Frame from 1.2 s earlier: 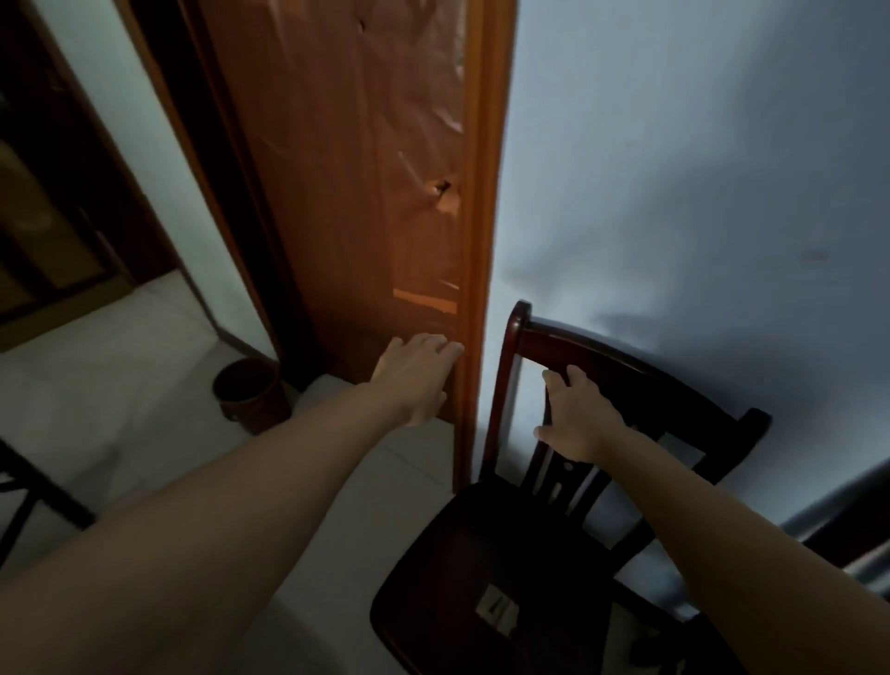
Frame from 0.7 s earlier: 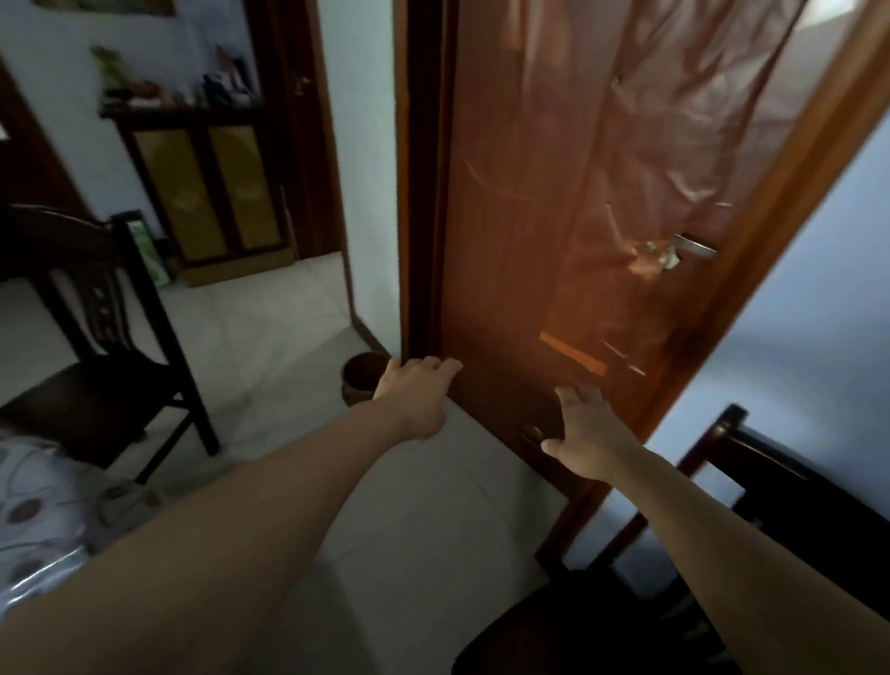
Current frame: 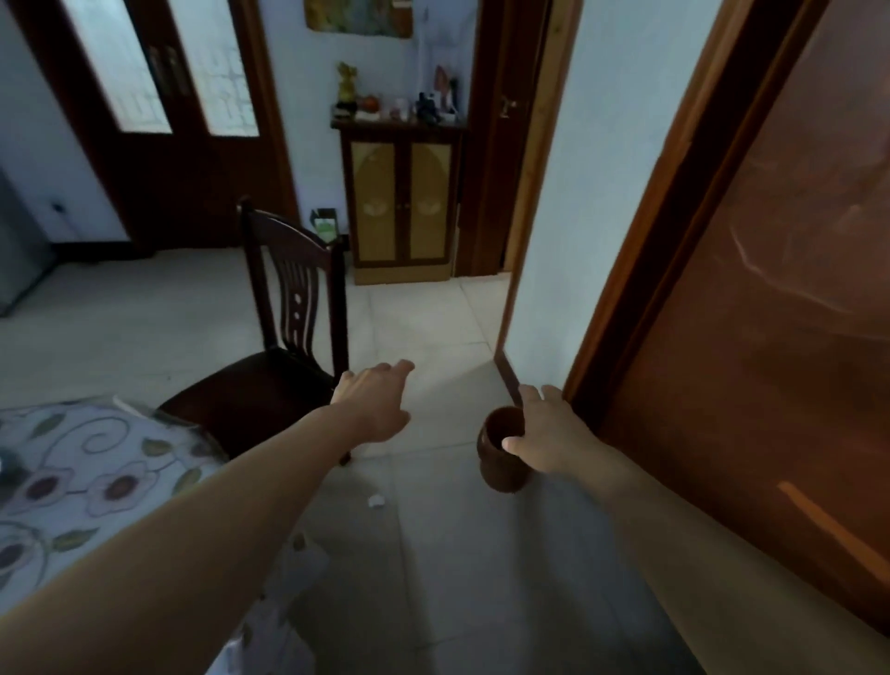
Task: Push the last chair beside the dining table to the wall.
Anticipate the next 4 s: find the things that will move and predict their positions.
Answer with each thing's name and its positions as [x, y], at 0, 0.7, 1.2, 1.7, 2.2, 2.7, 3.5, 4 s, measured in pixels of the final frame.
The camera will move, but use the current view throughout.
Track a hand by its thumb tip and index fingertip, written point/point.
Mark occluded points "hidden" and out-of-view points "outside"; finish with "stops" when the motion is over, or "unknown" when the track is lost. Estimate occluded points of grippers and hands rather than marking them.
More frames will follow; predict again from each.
dark wooden dining chair: [278, 355] [278, 355] [278, 355] [290, 326] [282, 320] [307, 279] [466, 256] [517, 259]
left hand: [407, 408]/[410, 358] [315, 284]/[310, 254] [277, 241]/[280, 214] [277, 233]/[288, 220] [272, 230]/[279, 226] [296, 199]/[303, 200] [484, 193]/[490, 199] [550, 207]/[556, 212]
right hand: [501, 438]/[521, 385] [378, 279]/[379, 252] [306, 244]/[308, 226] [295, 243]/[299, 234] [285, 239]/[290, 236] [312, 215]/[314, 209] [490, 207]/[492, 206] [547, 218]/[557, 219]

